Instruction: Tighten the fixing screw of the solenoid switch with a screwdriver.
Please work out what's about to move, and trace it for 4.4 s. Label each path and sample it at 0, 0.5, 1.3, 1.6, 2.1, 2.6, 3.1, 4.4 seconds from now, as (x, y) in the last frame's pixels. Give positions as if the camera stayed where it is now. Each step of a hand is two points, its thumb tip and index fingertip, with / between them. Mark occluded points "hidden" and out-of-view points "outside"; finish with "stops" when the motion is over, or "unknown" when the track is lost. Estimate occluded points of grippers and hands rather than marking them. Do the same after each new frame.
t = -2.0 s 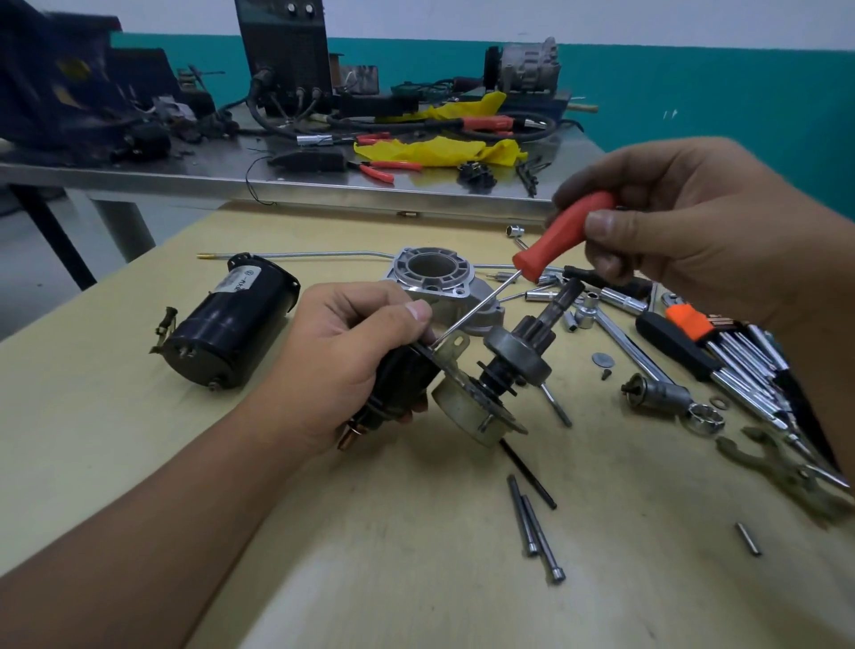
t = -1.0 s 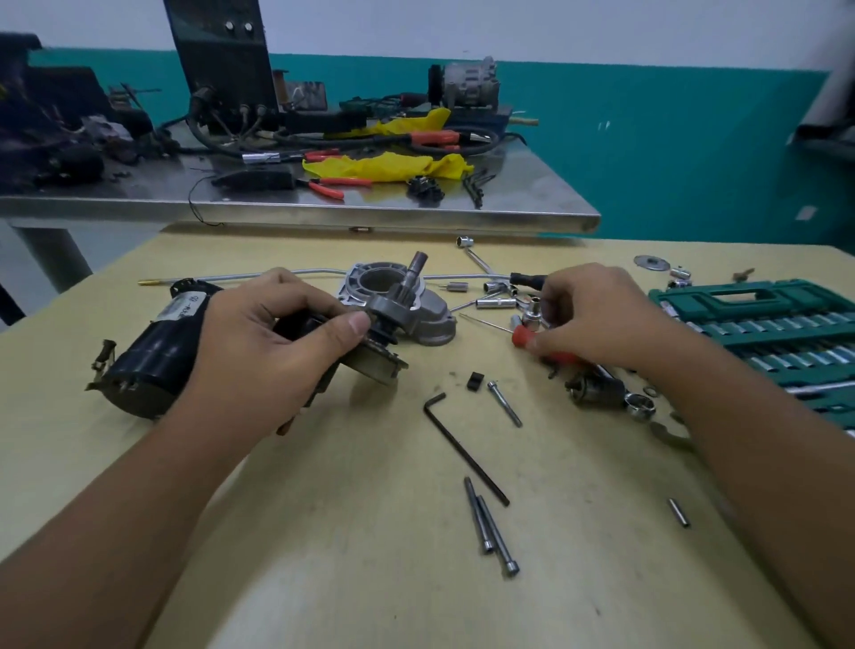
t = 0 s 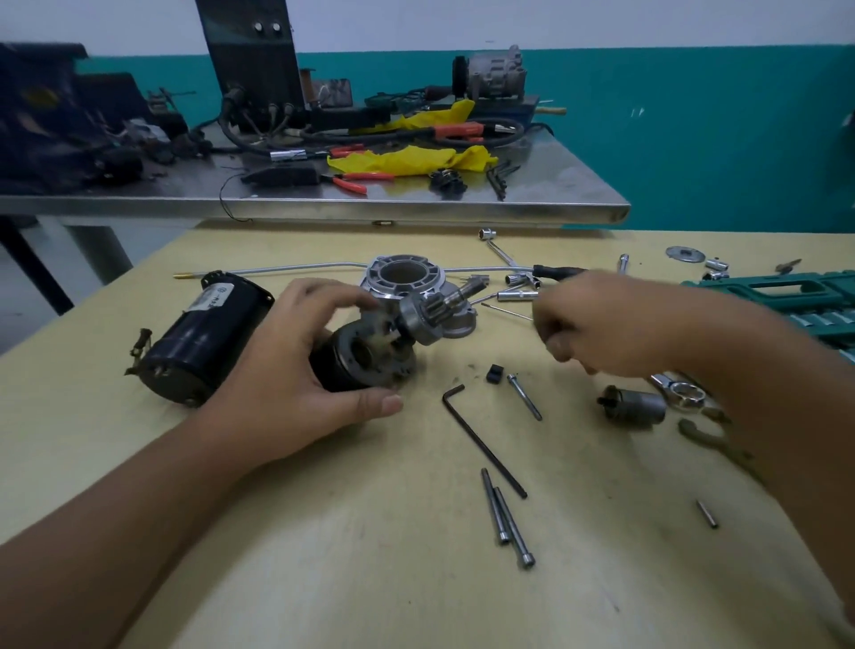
red-handled screwdriver: (514, 314) (514, 314) (514, 314) (514, 314) (514, 314) (514, 314) (514, 314) (561, 329)
gear assembly with solenoid switch: (377, 345) (366, 374) (380, 370) (373, 381) (373, 381) (371, 384) (372, 380) (402, 355)
left hand: (401, 410)/(385, 313) (379, 428)/(376, 371) (382, 405)/(382, 374) (360, 446)/(377, 378) (355, 442)/(380, 374) (353, 444)/(380, 376) (347, 437)/(379, 376) (380, 383)/(388, 382)
right hand: (553, 341)/(550, 349) (398, 340)/(382, 330) (407, 394)/(395, 388) (395, 395)/(386, 388) (400, 397)/(390, 380) (394, 400)/(395, 387) (387, 379)/(400, 382) (550, 335)/(577, 326)

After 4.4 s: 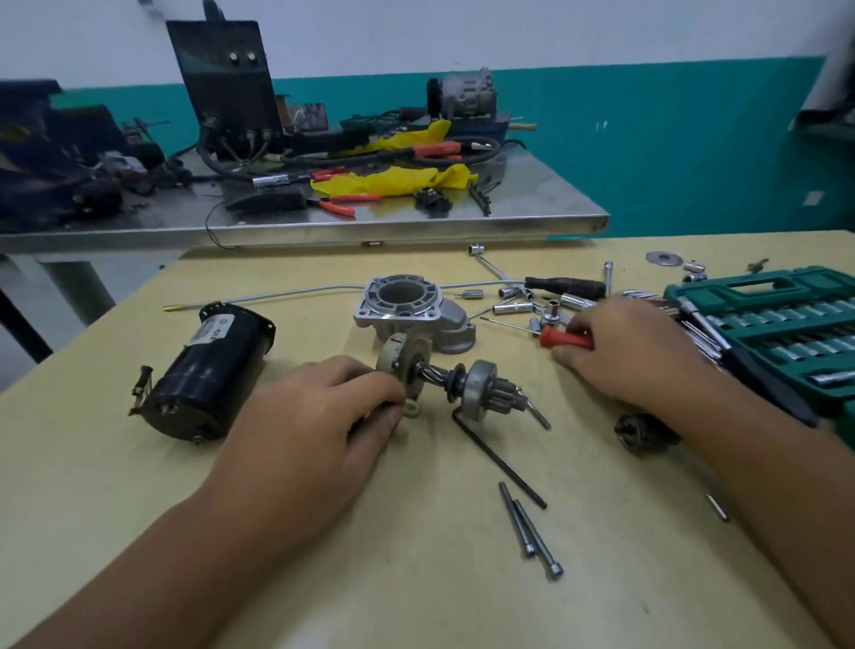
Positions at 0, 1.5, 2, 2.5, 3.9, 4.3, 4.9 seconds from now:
red-handled screwdriver: (558, 337) (511, 382) (505, 382) (500, 395) (496, 380) (492, 377) (492, 373)
gear assembly with solenoid switch: (414, 375) (385, 369) (382, 372) (385, 371) (380, 369) (377, 366) (380, 375)
left hand: (397, 405)/(401, 403) (377, 385)/(386, 376) (374, 386)/(386, 367) (374, 386)/(386, 371) (373, 388)/(381, 371) (366, 382)/(378, 360) (374, 434)/(386, 367)
right hand: (549, 345)/(573, 334) (502, 397)/(494, 379) (498, 398)/(491, 378) (494, 405)/(483, 374) (488, 390)/(501, 372) (479, 394)/(494, 369) (481, 391)/(500, 368)

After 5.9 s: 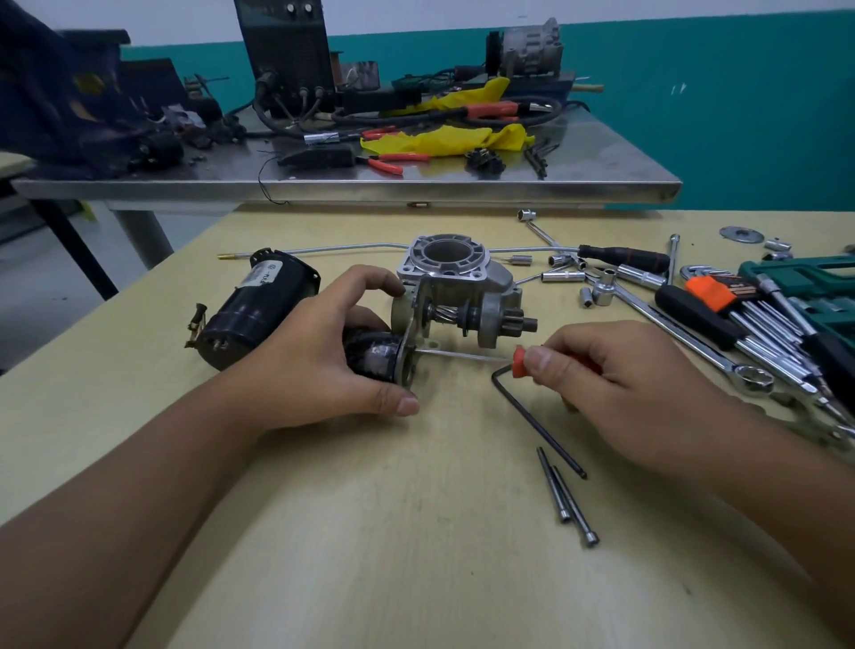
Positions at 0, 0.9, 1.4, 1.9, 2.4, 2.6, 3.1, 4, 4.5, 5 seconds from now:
red-handled screwdriver: (524, 360) (560, 366) (567, 380) (565, 390) (568, 373) (567, 366) (570, 361) (568, 362) (567, 367) (568, 374)
gear assembly with solenoid switch: (414, 335) (428, 342) (435, 346) (436, 350) (433, 343) (429, 336) (430, 337) stops
left hand: (418, 413)/(404, 292) (437, 417)/(399, 320) (444, 422)/(407, 325) (440, 423)/(407, 329) (437, 410)/(402, 325) (439, 394)/(402, 319) (442, 398)/(402, 324) (442, 401)/(405, 325) (439, 403)/(407, 328) (441, 409)/(408, 327)
right hand: (538, 353)/(524, 380) (531, 383)/(541, 371) (533, 399)/(535, 374) (524, 432)/(535, 400) (536, 405)/(551, 382) (534, 392)/(538, 356) (547, 397)/(552, 351) (546, 371)/(548, 370) (542, 374)/(542, 377) (533, 382)/(540, 390)

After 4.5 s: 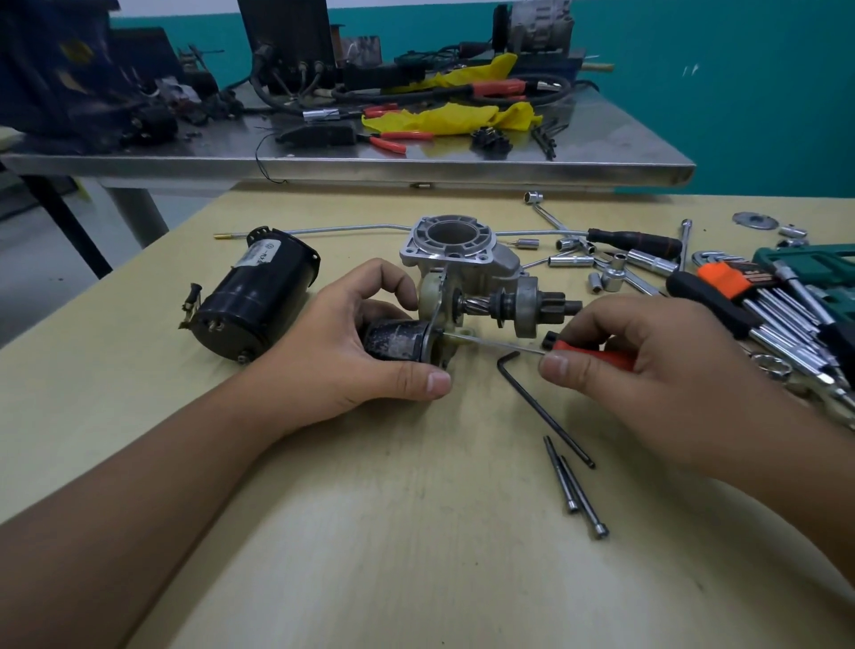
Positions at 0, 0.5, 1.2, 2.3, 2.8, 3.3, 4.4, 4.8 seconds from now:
red-handled screwdriver: (580, 353) (581, 361) (557, 383) (598, 303) (610, 309) stops
gear assembly with solenoid switch: (434, 324) (435, 327) (438, 330) (407, 288) (482, 327) (499, 339) (472, 329) (474, 333)
left hand: (443, 390)/(411, 311) (446, 396)/(412, 310) (443, 399)/(416, 305) (372, 282)/(414, 284) (421, 286)/(486, 335) (504, 366)/(503, 342) (467, 348)/(471, 332) (471, 358)/(474, 338)
right hand: (554, 361)/(552, 363) (546, 369)/(549, 377) (544, 353)/(537, 395) (601, 307)/(627, 288) (513, 357)/(551, 198) (524, 381)/(552, 253) (581, 287)/(589, 291) (588, 292)/(583, 296)

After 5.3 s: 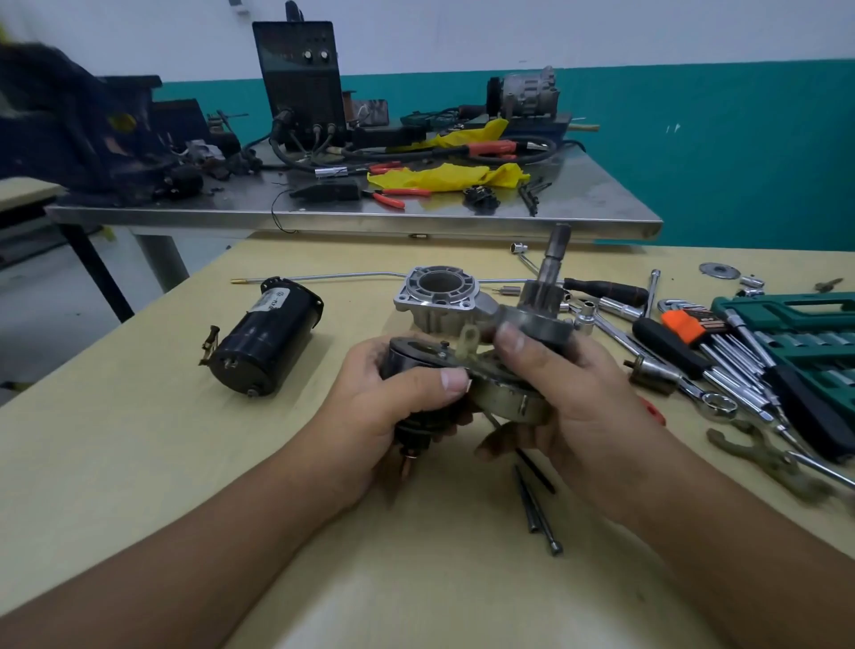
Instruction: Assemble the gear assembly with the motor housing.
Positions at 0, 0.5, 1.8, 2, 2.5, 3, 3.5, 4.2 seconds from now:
gear assembly with solenoid switch: (470, 372) (518, 366) (586, 318) (565, 305) (482, 270) (434, 283) (415, 288) (348, 293)
black cylindrical motor housing: (265, 337) (273, 326) (447, 410) (448, 411) (436, 417) (429, 421) (427, 419) (406, 443)
left hand: (458, 384)/(469, 370) (315, 342)/(247, 317) (473, 443)/(478, 339) (466, 445)/(478, 341) (452, 398)/(466, 338) (415, 394)/(440, 298) (405, 321)/(390, 226) (332, 289)/(335, 252)
right hand: (488, 337)/(470, 323) (566, 303)/(542, 327) (669, 277)/(569, 305) (651, 265)/(540, 284) (565, 208)/(470, 247) (489, 196)/(471, 208) (462, 208)/(464, 213) (389, 489)/(391, 387)

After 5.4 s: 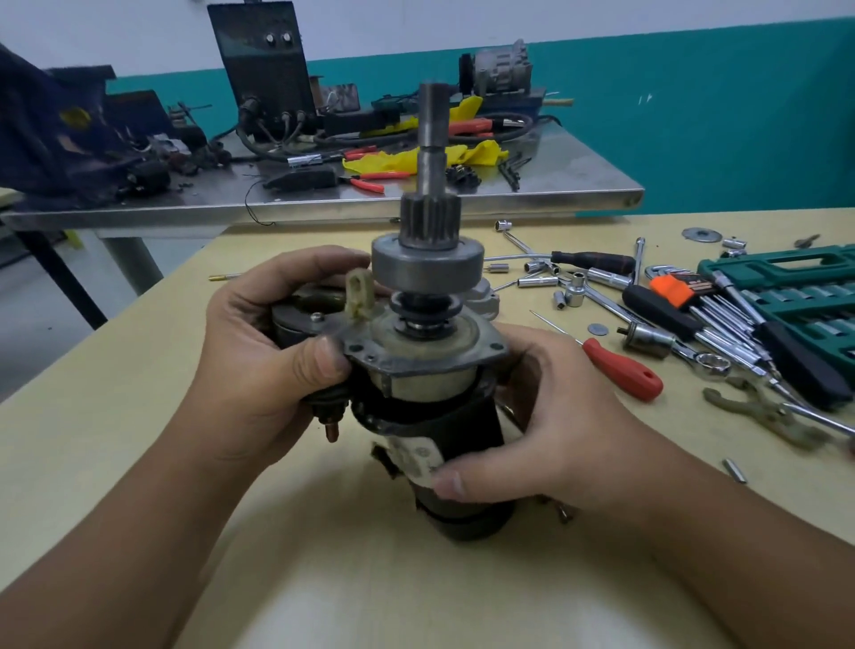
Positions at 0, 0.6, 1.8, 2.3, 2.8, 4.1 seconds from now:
gear assembly with solenoid switch: (387, 335) (390, 351) (433, 314) (434, 325) (436, 335) (451, 348)
black cylindrical motor housing: (448, 448) (470, 442) (501, 428) (509, 432) (512, 431) (523, 449)
left hand: (347, 334)/(366, 249) (425, 382)/(444, 297) (540, 380)/(503, 256) unknown
right hand: (432, 474)/(416, 344) (420, 456)/(404, 354) (421, 445)/(438, 355) (433, 456)/(435, 372) (451, 449)/(440, 387) (492, 460)/(451, 404)

